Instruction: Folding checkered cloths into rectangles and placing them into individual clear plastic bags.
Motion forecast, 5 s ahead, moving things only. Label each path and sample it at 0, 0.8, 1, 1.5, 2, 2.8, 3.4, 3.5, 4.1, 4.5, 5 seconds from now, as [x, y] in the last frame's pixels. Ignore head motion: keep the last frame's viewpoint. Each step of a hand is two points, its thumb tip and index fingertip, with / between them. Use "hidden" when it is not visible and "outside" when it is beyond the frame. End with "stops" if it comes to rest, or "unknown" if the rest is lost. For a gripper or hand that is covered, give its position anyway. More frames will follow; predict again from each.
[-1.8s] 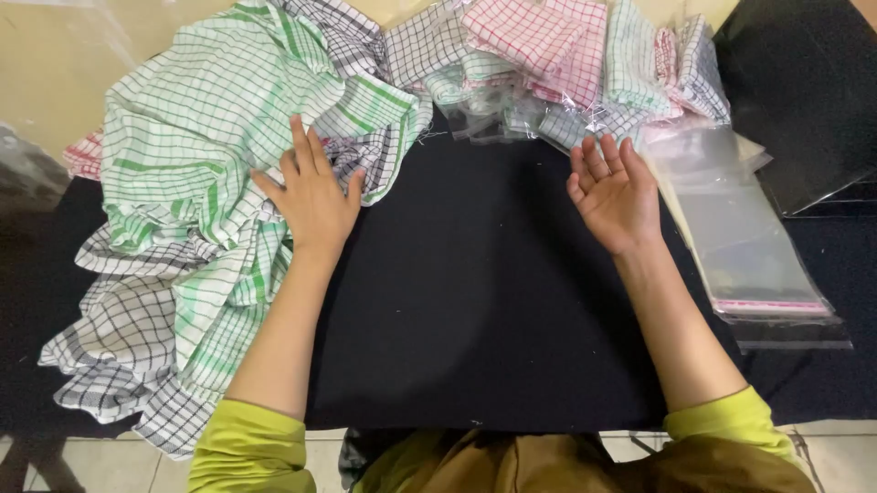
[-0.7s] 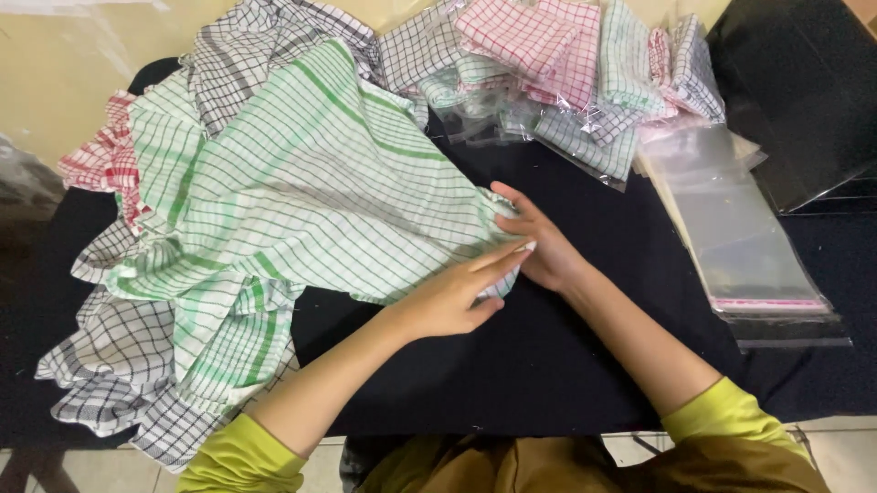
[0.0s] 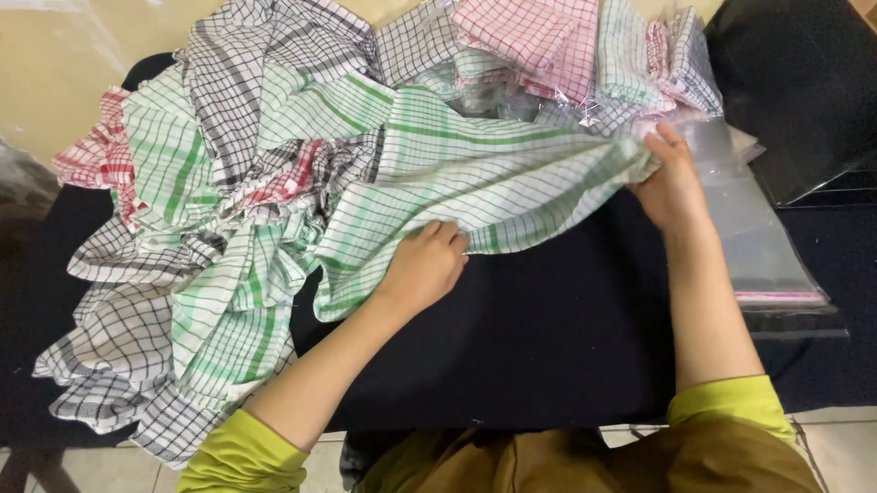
green and white checkered cloth: [459, 185] [498, 206] [505, 238] [506, 272] [491, 248] [483, 233] [478, 210] [479, 209] [483, 189] stops
left hand: [464, 262]/[461, 246] [467, 233]/[478, 217] [424, 201]/[431, 187] [400, 202]/[383, 170] [383, 180]/[381, 153] [469, 352]/[472, 320] [464, 251]/[464, 253] [458, 246]/[459, 242] [365, 204]/[370, 190] [358, 176]/[336, 149] [348, 228]/[373, 180]
right hand: [649, 133]/[662, 122] [553, 327]/[551, 319] [686, 343]/[674, 325] [600, 216]/[636, 185] [613, 160]/[613, 156] [536, 241]/[536, 227] [520, 327]/[507, 273] [529, 285]/[505, 255] [600, 205]/[599, 196] [610, 181]/[613, 184] [610, 222]/[606, 203]

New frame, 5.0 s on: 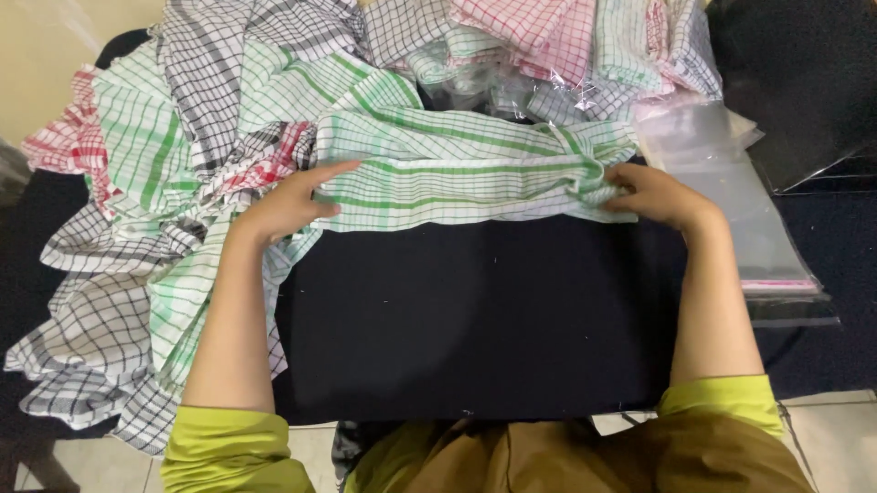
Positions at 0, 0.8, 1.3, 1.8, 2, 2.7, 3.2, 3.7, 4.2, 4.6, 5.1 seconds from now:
green and white checkered cloth: [473, 173] [480, 196] [483, 194] [479, 193] [484, 188] [489, 191] [495, 199] stops
left hand: [338, 211]/[363, 162] [384, 198]/[386, 171] [368, 205]/[375, 179] [373, 212]/[373, 185] [358, 169]/[360, 145] [321, 269]/[356, 185] [369, 238]/[382, 187] [358, 192]/[350, 185] [357, 225]/[352, 164] [310, 273]/[343, 190] [362, 173]/[339, 132]
right hand: [606, 207]/[602, 188] [592, 176]/[618, 122] [616, 139]/[656, 100] [603, 254]/[604, 232] [614, 205]/[617, 205] [645, 243]/[654, 230] [628, 239]/[632, 214] [630, 194]/[653, 215] [629, 216]/[653, 222] [665, 245]/[670, 213] [630, 160]/[647, 155]

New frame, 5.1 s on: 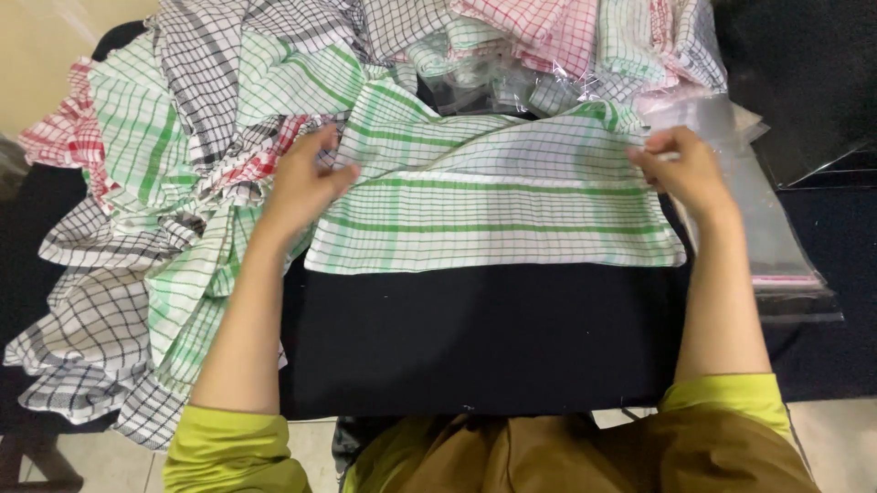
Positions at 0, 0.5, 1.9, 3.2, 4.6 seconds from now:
green and white checkered cloth: [493, 192] [489, 191] [499, 208] [495, 213] [502, 210]
left hand: [360, 166]/[336, 124] [375, 160]/[347, 129] [333, 189]/[346, 151] [322, 205]/[335, 202] [338, 184]/[328, 149]
right hand: [631, 152]/[649, 147] [647, 116]/[635, 109] [659, 210]/[656, 204] [644, 216]/[631, 195] [644, 192]/[640, 180]

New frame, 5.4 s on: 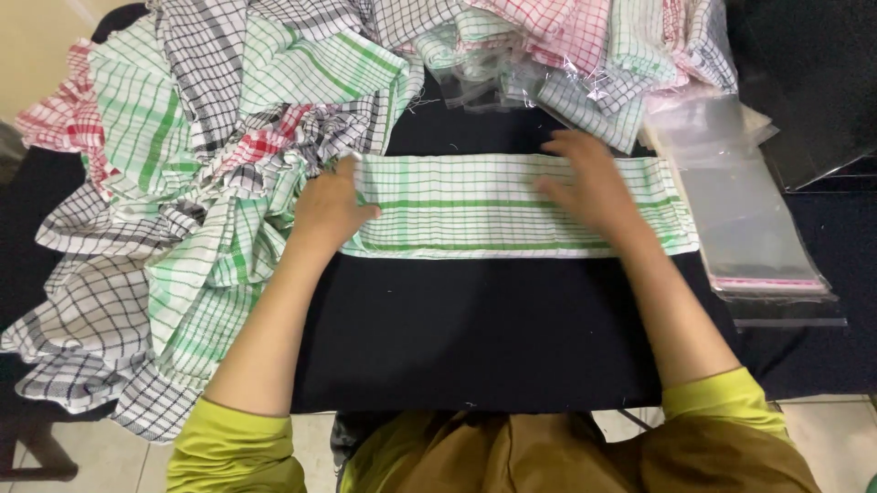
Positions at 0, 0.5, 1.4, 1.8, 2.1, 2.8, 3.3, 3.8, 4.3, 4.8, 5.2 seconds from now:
green and white checkered cloth: [510, 205] [499, 205] [530, 204] [531, 209] [528, 209] [538, 207] [525, 207] [529, 209] [535, 214] [537, 207] [539, 207]
left hand: [380, 214]/[351, 166] [360, 224]/[340, 125] [439, 203]/[438, 171] [461, 231]/[460, 189] [462, 245]/[464, 195] [446, 198]/[425, 166] [481, 227]/[482, 172] [496, 266]/[482, 162] [486, 277]/[494, 197] [480, 216]/[460, 170] [486, 232]/[442, 170]
right hand: [538, 185]/[543, 147] [483, 221]/[475, 185] [458, 223]/[450, 189] [461, 239]/[454, 209] [443, 248]/[426, 201] [486, 180]/[473, 160] [517, 156]/[446, 170] [489, 178]/[454, 193] [496, 178]/[476, 176] [493, 194]/[511, 132] [480, 198]/[482, 161]

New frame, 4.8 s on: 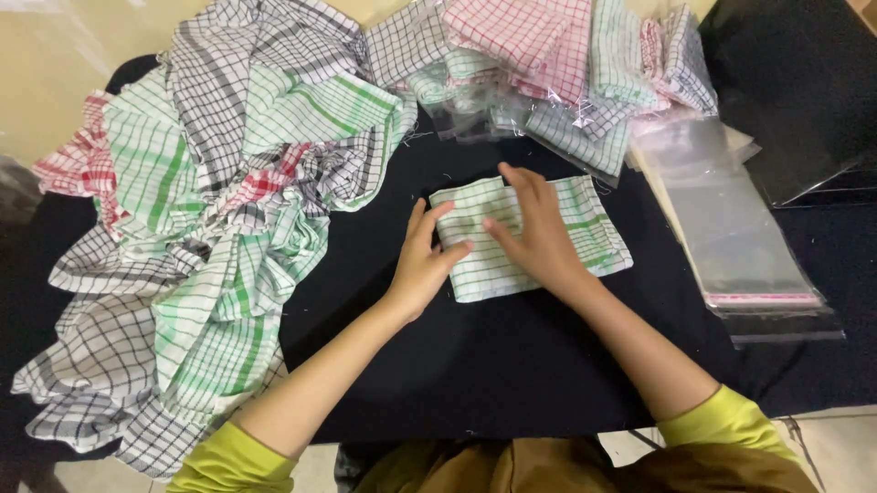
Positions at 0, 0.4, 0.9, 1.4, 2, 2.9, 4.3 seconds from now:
green and white checkered cloth: [529, 234] [532, 233] [487, 228] [498, 240] stops
left hand: [474, 245]/[453, 201] [480, 260]/[436, 202] [503, 277]/[498, 206] [493, 277]/[493, 246] [486, 278]/[492, 245] stops
right hand: [486, 222]/[500, 164] [474, 227]/[475, 191] [528, 186]/[471, 187] [508, 231]/[514, 194] [619, 163]/[641, 142] [651, 160]/[674, 138] [662, 157]/[661, 157]

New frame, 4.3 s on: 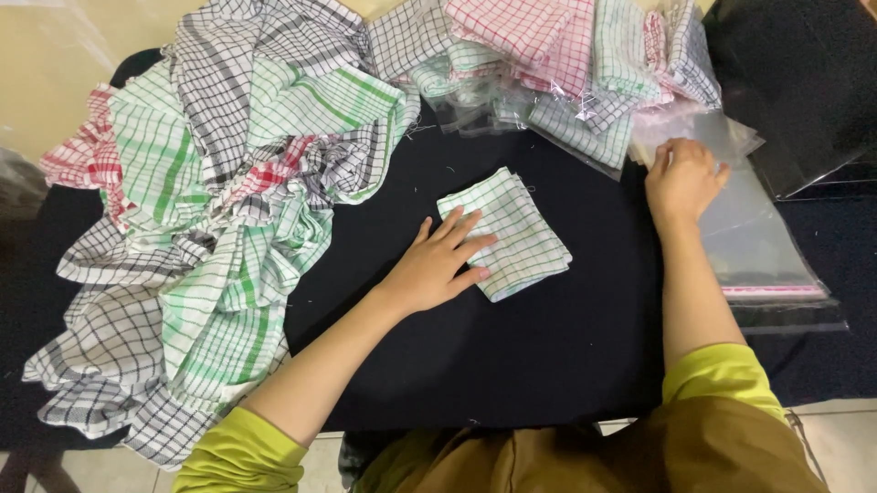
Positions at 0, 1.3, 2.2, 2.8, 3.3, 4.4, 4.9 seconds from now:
green and white checkered cloth: [504, 234] [500, 234] [500, 234] [500, 234] [500, 234] [511, 196] [498, 218]
clear plastic bag: [688, 144] [486, 207] [470, 194] [472, 115] [431, 187] [405, 158] [408, 165]
left hand: [488, 273]/[496, 240] [448, 224]/[443, 175] [418, 199]/[400, 152] [426, 207]/[431, 168] [427, 193]/[433, 188] [383, 166]/[384, 153] [388, 172]/[394, 160]
right hand: [667, 151]/[666, 151] [513, 188]/[567, 128] [523, 178]/[520, 190] [520, 182]/[528, 179] [491, 208]/[520, 185] [547, 160]/[519, 157] [533, 174]/[502, 181]

